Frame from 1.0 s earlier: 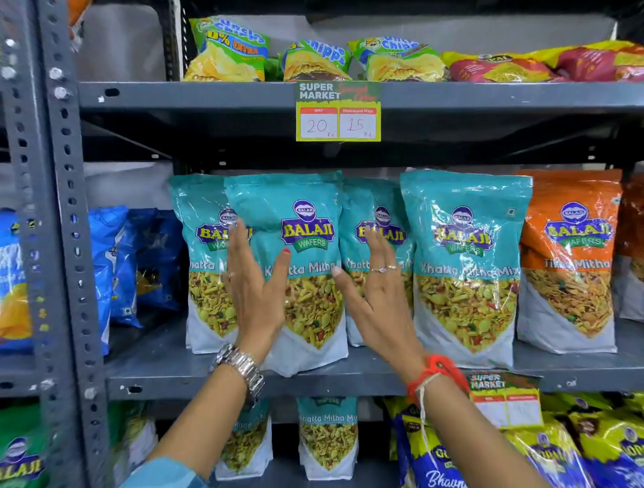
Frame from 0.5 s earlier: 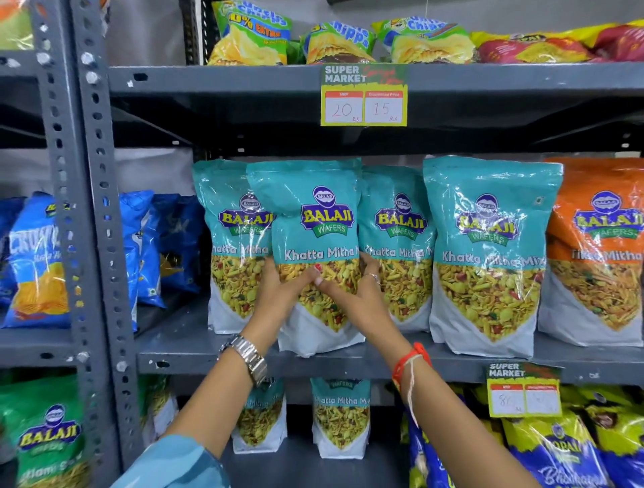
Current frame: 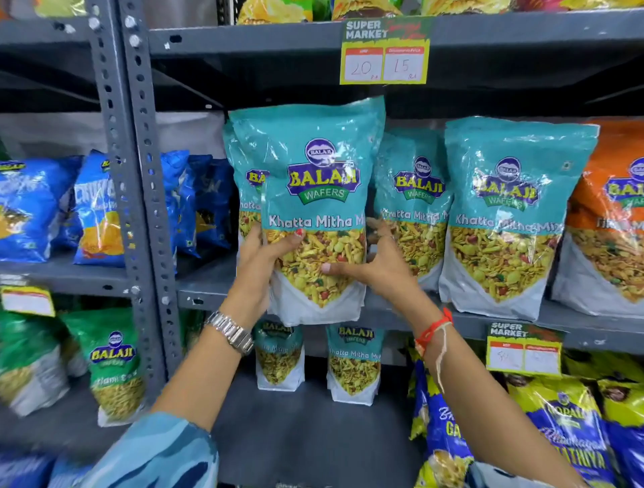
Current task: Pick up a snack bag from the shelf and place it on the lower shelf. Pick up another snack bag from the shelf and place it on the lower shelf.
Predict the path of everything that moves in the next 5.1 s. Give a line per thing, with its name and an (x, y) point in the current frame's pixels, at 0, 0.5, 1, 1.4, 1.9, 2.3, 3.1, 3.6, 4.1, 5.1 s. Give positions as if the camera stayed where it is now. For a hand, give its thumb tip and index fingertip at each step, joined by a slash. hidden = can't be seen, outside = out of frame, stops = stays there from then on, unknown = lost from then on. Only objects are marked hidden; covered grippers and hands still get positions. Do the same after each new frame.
teal Balaji Khatta Mitha snack bag: (313, 211) (269, 327) (250, 374) (267, 395) (253, 375) stops
teal Balaji Khatta Mitha snack bag: (508, 219) (508, 219) (508, 219) (508, 219) (508, 219) (508, 219) (502, 215) (454, 212) (362, 325) (365, 392)
left hand: (303, 239)/(292, 212) (256, 365)/(240, 330) (235, 401)/(229, 375) (252, 419)/(245, 393) (242, 372)/(234, 348) (349, 300)/(345, 280) (487, 251)/(444, 228) (438, 278)/(401, 242) (356, 395)/(316, 353) (344, 432)/(331, 404)
right hand: (324, 267)/(359, 219) (263, 396)/(311, 328) (243, 421)/(281, 377) (259, 435)/(298, 394) (276, 395)/(303, 367) (400, 317)/(411, 303) (493, 273)/(533, 250) (442, 299)/(489, 260) (356, 418)/(391, 362) (351, 448)/(384, 419)

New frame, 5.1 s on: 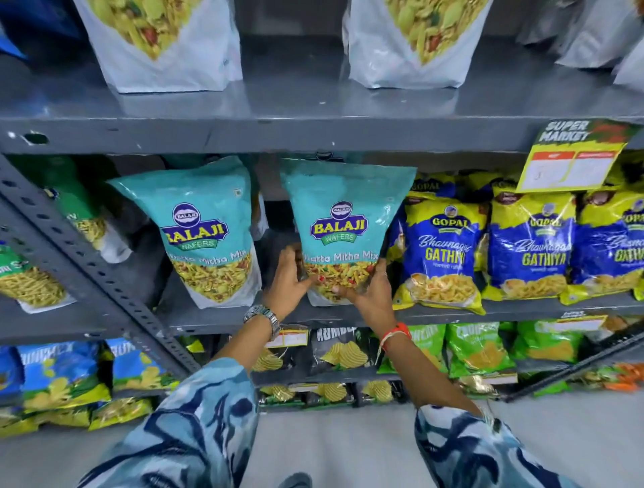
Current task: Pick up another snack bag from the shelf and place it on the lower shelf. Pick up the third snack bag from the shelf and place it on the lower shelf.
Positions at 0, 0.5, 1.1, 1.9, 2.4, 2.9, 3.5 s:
teal Balaji Khatta Mitha snack bag: (415, 25) (415, 25) (415, 25) outside outside stops
teal Balaji Khatta Mitha snack bag: (161, 25) (161, 25) (161, 25) (161, 25) (161, 25) outside outside
left hand: (321, 274)/(304, 250) (310, 251)/(294, 228) outside outside outside outside outside
right hand: (331, 288)/(364, 256) (353, 270)/(385, 245) outside outside outside outside outside

